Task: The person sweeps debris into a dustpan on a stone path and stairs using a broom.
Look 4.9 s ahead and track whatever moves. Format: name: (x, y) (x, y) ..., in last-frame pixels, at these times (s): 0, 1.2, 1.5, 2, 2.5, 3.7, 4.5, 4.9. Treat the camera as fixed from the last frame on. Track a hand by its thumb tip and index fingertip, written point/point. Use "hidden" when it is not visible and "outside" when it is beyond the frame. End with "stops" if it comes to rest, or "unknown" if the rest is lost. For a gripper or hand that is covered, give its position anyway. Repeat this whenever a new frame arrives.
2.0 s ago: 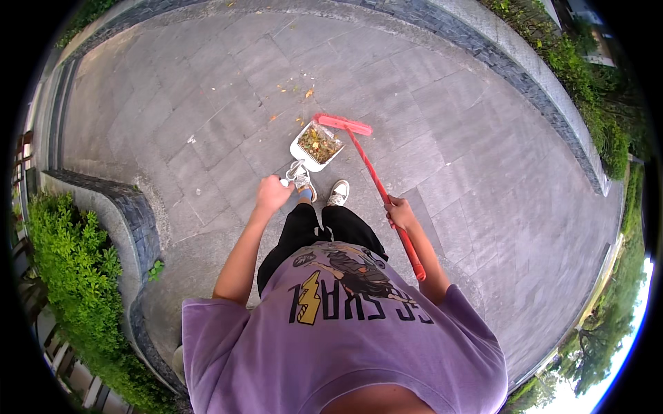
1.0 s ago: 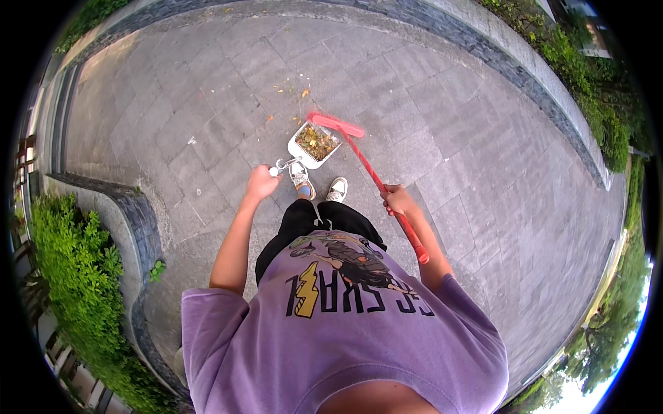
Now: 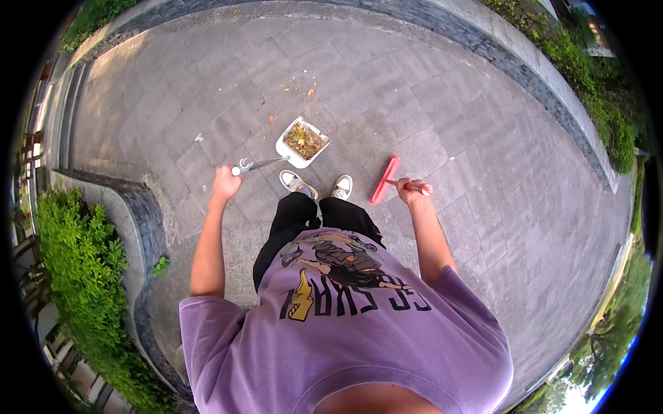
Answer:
red broom: (394, 183) (281, 107) (304, 102) (352, 115) (337, 116) (310, 140) stops
white long-handled dustpan: (299, 146) (205, 194) (216, 203) (249, 203) (229, 205) (216, 215) (199, 214) (221, 211)
left hand: (240, 178)/(238, 174) (203, 261)/(201, 260) (215, 267)/(216, 271) (246, 270)/(248, 273) (275, 273)/(279, 276) (282, 247)/(290, 253) (258, 266)/(264, 267) (278, 260)/(284, 267)
right hand: (408, 180)/(399, 178) (293, 93)/(285, 100) (321, 83)/(313, 94) (360, 97)/(351, 105) (343, 103)/(338, 105) (315, 133)/(307, 138) (316, 127)/(310, 135) (315, 128)/(307, 132)

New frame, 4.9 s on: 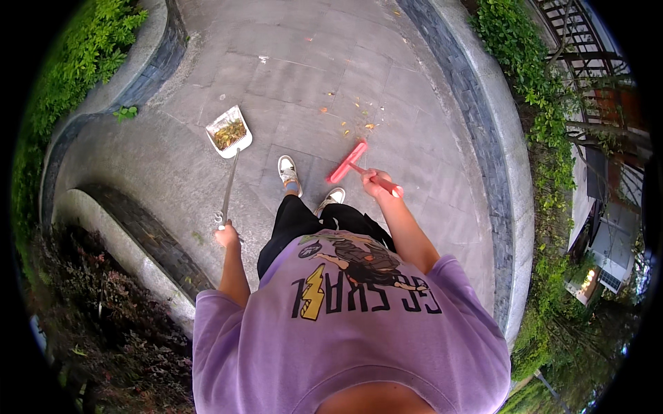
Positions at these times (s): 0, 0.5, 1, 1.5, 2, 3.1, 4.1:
red broom: (359, 170) (368, 171) (392, 179) (393, 189) (391, 194) (407, 154) (409, 74)
white long-handled dustpan: (230, 137) (236, 160) (241, 181) (242, 180) (244, 179) (244, 172) (244, 172)
left hand: (229, 220)/(227, 229) (212, 231)/(215, 238) (193, 230)/(194, 236) (190, 229)/(185, 234) (188, 221)/(176, 222) (430, 148)/(421, 144) (441, 85)/(426, 76)
right hand: (368, 169)/(359, 165) (382, 171)/(370, 168) (409, 176)/(401, 170) (410, 180)/(411, 184) (412, 181)/(411, 182) (393, 163)/(389, 163) (408, 98)/(407, 98)

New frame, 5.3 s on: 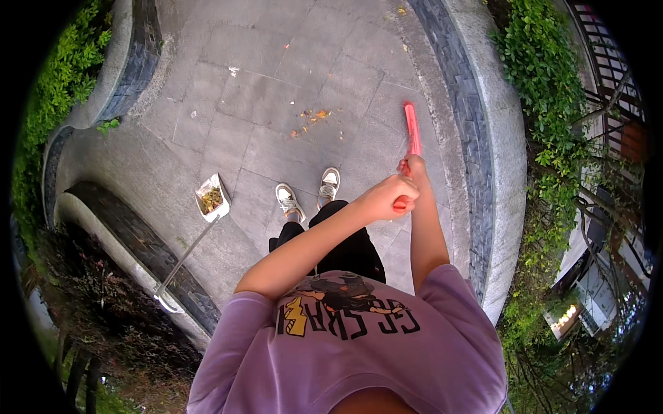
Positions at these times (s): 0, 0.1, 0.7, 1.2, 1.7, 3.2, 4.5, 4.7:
red broom: (412, 148) (416, 142) (352, 142) (355, 132) (315, 157) (285, 98) (248, 187) (229, 189)
left hand: (410, 205)/(399, 198) (417, 196)/(407, 188) (363, 237)/(350, 233) (357, 195)/(344, 188) (335, 251)/(320, 248) (288, 158)/(266, 165) (252, 177)/(250, 182) (254, 177)/(253, 183)
right hand: (404, 156)/(404, 156) (409, 149)/(410, 150) (350, 156)/(349, 159) (354, 144)/(351, 145) (328, 165)/(328, 167) (316, 107)/(314, 109) (238, 194)/(211, 196) (234, 212)/(236, 209)

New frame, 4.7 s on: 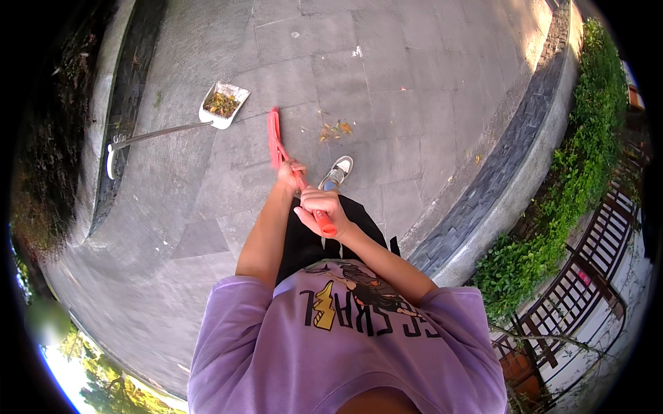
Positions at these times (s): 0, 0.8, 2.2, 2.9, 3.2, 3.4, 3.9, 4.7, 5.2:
red broom: (286, 158) (346, 120) (356, 61) (360, 85) (372, 111) (371, 105) (401, 103) (220, 92) (200, 125)
left hand: (294, 156)/(290, 162) (337, 124)/(334, 129) (347, 88)/(346, 87) (347, 112)/(346, 112) (356, 134)/(355, 135) (354, 123)/(352, 128) (235, 72)/(237, 67) (134, 147)/(119, 132) (136, 134)/(134, 137)
right hand: (303, 210)/(310, 214) (387, 191)/(399, 203) (359, 76)/(362, 87) (373, 112)/(366, 125) (385, 151)/(372, 165) (371, 147)/(364, 163) (419, 153)/(398, 163) (232, 107)/(237, 134) (264, 157)/(245, 176)

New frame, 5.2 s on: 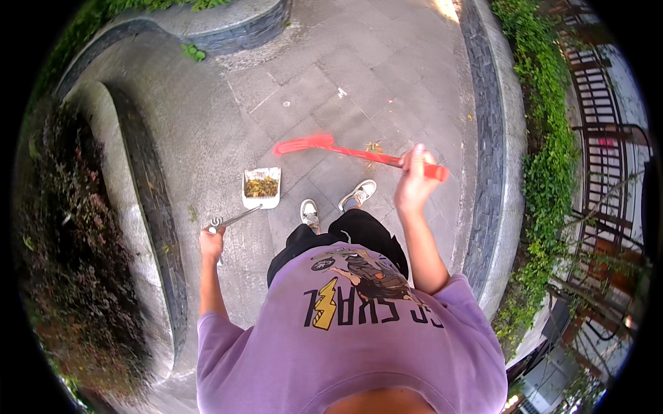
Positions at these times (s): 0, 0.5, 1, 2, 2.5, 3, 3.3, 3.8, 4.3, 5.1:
red broom: (357, 154) (458, 151) (448, 159) (421, 160) (391, 187) (374, 165) (379, 135) (386, 93) (403, 118) (400, 130)
white long-handled dustpan: (261, 191) (292, 159) (338, 149) (363, 108) (378, 109) (379, 105) (380, 103) (381, 101) (380, 101) (373, 106)
left hand: (223, 227)/(221, 231) (262, 183)/(260, 174) (325, 142)/(328, 133) (378, 50)/(383, 53) (409, 48)/(413, 53) (410, 48)/(413, 52) (409, 50)/(412, 54) (414, 51)/(416, 54) (397, 43)/(400, 48) (379, 47)/(382, 49)
right hand: (421, 147)/(410, 167) (510, 176)/(496, 181) (435, 176)/(438, 173) (410, 173)/(405, 173) (383, 180)/(381, 180) (369, 153)/(367, 152) (367, 120)/(366, 119) (367, 84)/(365, 84) (389, 112)/(386, 115) (376, 138)/(376, 139)

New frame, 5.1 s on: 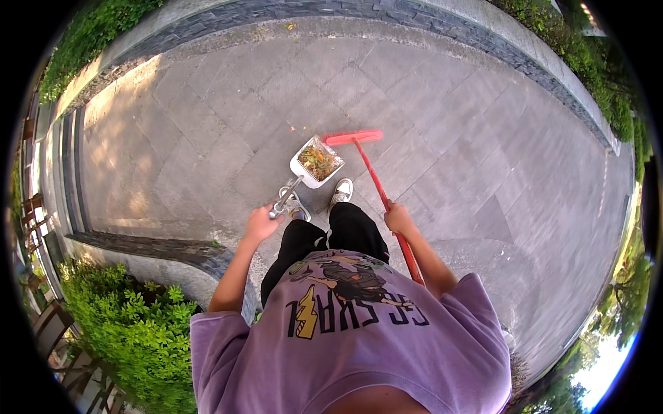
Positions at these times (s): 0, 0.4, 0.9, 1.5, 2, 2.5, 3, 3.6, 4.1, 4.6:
red broom: (373, 174) (357, 164) (370, 185) (353, 209) (359, 212) (363, 193) (367, 206) (373, 213) (383, 214) (387, 215)
left hand: (280, 217)/(276, 206) (280, 219)/(277, 209) (278, 216)/(277, 208) (265, 215)/(264, 209) (269, 222)/(264, 197) (377, 262)/(376, 269) (395, 269)/(395, 273) (399, 272)/(402, 278) stops
right hand: (390, 212)/(386, 204) (363, 186)/(363, 180) (383, 216)/(380, 212) (355, 229)/(354, 231) (364, 251)/(366, 251) (370, 224)/(372, 221) (373, 222)/(372, 222) (380, 230)/(380, 228) (386, 234)/(386, 231) (392, 238)/(392, 237)

